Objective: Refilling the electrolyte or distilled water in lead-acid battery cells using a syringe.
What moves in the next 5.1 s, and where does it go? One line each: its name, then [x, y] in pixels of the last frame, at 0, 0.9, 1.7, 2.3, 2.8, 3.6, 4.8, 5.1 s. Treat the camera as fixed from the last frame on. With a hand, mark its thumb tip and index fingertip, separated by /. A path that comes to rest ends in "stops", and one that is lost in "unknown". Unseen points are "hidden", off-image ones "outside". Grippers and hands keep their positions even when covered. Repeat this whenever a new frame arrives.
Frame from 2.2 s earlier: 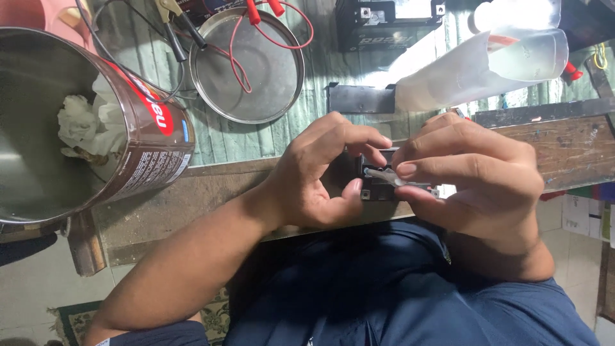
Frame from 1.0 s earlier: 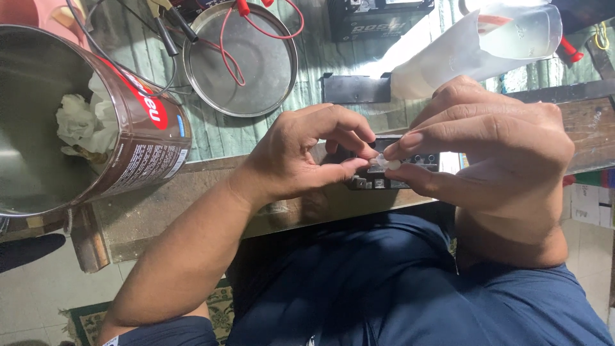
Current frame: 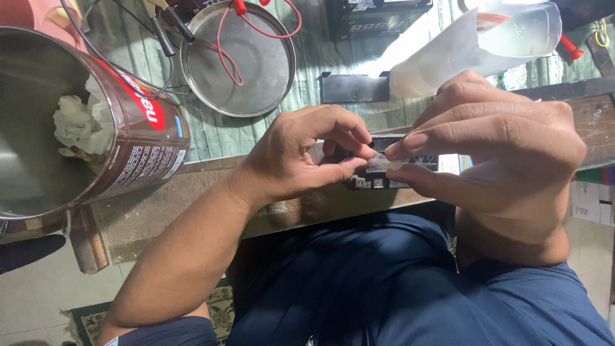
right hand: [377, 173]/[415, 138] [374, 174]/[416, 140] [378, 171]/[419, 137] [376, 172]/[420, 142] [380, 170]/[427, 141] [383, 171]/[437, 146] [403, 167]/[439, 154] [421, 164]/[486, 150]

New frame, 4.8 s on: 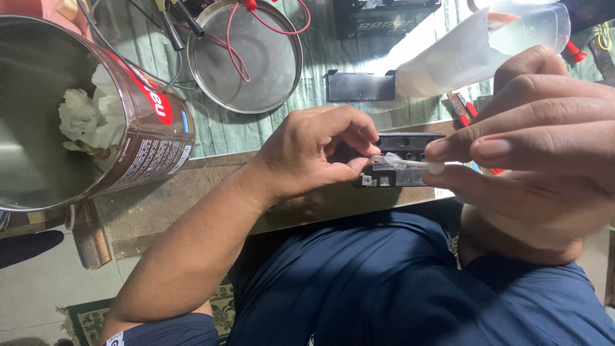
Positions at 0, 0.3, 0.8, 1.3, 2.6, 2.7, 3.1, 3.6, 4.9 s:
thin clear syringe with white plunger: [394, 161] [396, 162] [396, 162] [396, 162] [397, 162] [407, 161] [509, 119] [560, 119] outside
left hand: [367, 160]/[370, 144] [367, 159]/[369, 143] [367, 160]/[369, 144] [365, 160]/[370, 143] [320, 123]/[344, 92] [320, 123]/[344, 91] [314, 117]/[337, 82] [312, 117]/[335, 79] [306, 123]/[335, 82]
right hand: [412, 164]/[448, 152] [430, 162]/[498, 148] [435, 184]/[512, 159] [428, 195]/[511, 130] [393, 169]/[415, 133] [400, 168]/[426, 133] [500, 113]/[593, 71] [574, 111]/outside outside

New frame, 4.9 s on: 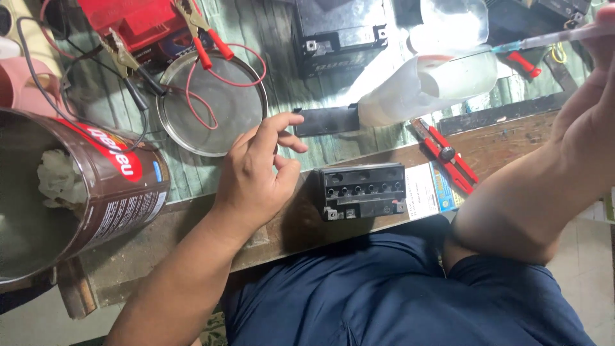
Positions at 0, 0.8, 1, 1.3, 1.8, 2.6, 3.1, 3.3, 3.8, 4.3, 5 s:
thin clear syringe with white plunger: [567, 36] [556, 56] [554, 64] [553, 72] [552, 79] [528, 77] [484, 108] [472, 108] [497, 93] [504, 65] [498, 65]
left hand: [275, 161]/[297, 122] [284, 147]/[309, 117] [284, 147]/[309, 119] [284, 146]/[310, 118] [283, 144]/[309, 117] [284, 142]/[312, 120] [284, 135]/[314, 122] [284, 133]/[313, 122] [284, 132]/[311, 122] stops
right hand: outside [582, 45]/[585, 46] [581, 55]/[581, 57] [583, 63]/[577, 66] [586, 69]/[577, 77] [566, 78]/[607, 71] [507, 121]/[521, 111] [498, 145]/[533, 129] [518, 101]/[558, 96] [517, 65]/[562, 71] [504, 69]/[517, 78]

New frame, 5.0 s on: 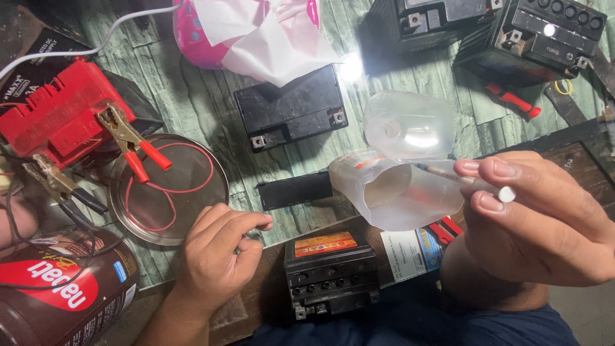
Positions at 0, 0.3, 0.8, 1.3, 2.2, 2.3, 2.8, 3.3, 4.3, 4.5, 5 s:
thin clear syringe with white plunger: [459, 178] [461, 176] [473, 178] [465, 174] [473, 176] [475, 175] [482, 177] [473, 176] [489, 185] [484, 186] [459, 172]
right hand: [467, 182]/[480, 200] [467, 175]/[484, 196] [483, 179]/[518, 200] [472, 173]/[497, 190] [468, 176]/[573, 203] [473, 176]/[614, 214] [475, 172]/[589, 194] [475, 166]/[539, 191] [505, 189]/[544, 223] [496, 188]/[519, 211] [465, 161]/[489, 183]

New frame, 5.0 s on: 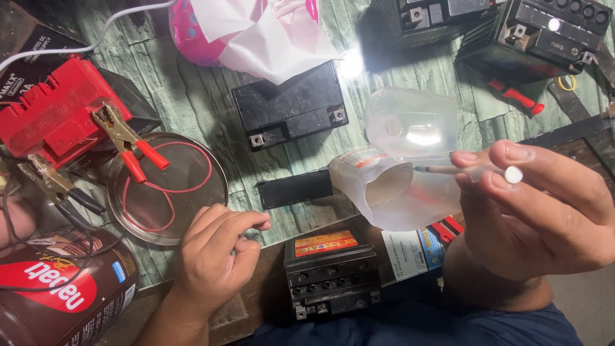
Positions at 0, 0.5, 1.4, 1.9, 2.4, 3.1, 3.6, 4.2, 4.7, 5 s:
thin clear syringe with white plunger: [461, 171] [470, 171] [469, 177] [530, 190] [444, 330] [329, 337] [322, 332] [314, 329] [312, 336] [313, 336]
left hand: [235, 233]/[264, 220] [234, 233]/[263, 219] [235, 235]/[264, 222] [238, 252]/[265, 244] [254, 273]/[273, 267] [251, 279]/[272, 274] [250, 280]/[273, 274] [261, 302]/[279, 292] [282, 313]/[300, 301] [309, 318]/[306, 297]
right hand: [468, 159]/[492, 182] [476, 163]/[519, 180] [482, 172]/[519, 187] [583, 219]/[564, 198] [476, 345]/outside [337, 332]/outside [326, 327]/[344, 343] [319, 326]/[327, 336] [330, 339]/[328, 343] [330, 342]/[332, 344]

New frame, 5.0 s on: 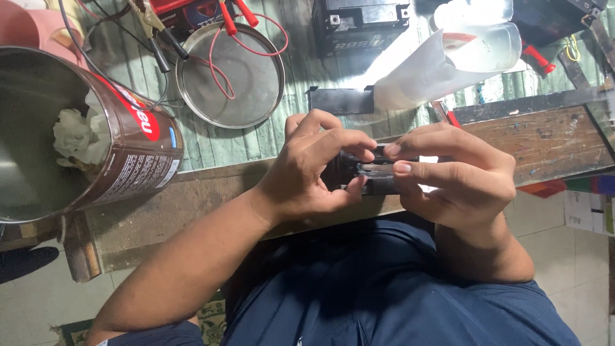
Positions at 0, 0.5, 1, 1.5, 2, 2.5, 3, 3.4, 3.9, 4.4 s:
thin clear syringe with white plunger: [381, 168] [384, 167] [387, 168] [388, 168] [390, 168] [391, 168] [393, 169] [396, 169] [399, 169] [395, 163]
left hand: [365, 178]/[371, 145] [364, 172]/[364, 143] [358, 171]/[361, 147] [359, 169]/[360, 149] [358, 169]/[360, 150] [358, 169]/[360, 150] [357, 169]/[360, 152] [359, 167]/[359, 154] [359, 167]/[359, 154] [370, 196]/[363, 139]
right hand: [396, 174]/[400, 170] [393, 170]/[409, 165] [400, 171]/[443, 156] [410, 169]/[468, 153] [419, 165]/[483, 157] [426, 170]/[487, 158] [440, 174]/[501, 159] [465, 174]/[523, 157] [482, 178]/[490, 183] [435, 178]/[494, 152]

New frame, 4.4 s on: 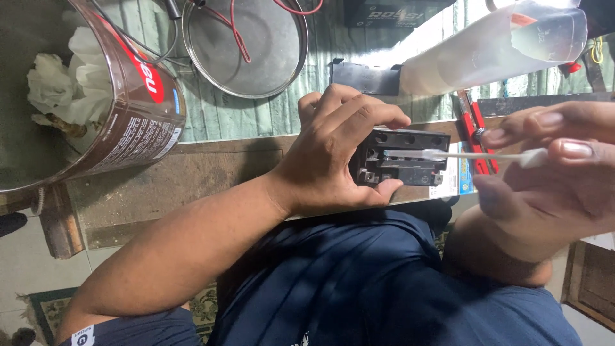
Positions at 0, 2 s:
thin clear syringe with white plunger: [432, 154] outside
left hand: [397, 187]/[402, 124] [399, 194]/[392, 100]
right hand: [476, 173]/[564, 152] outside

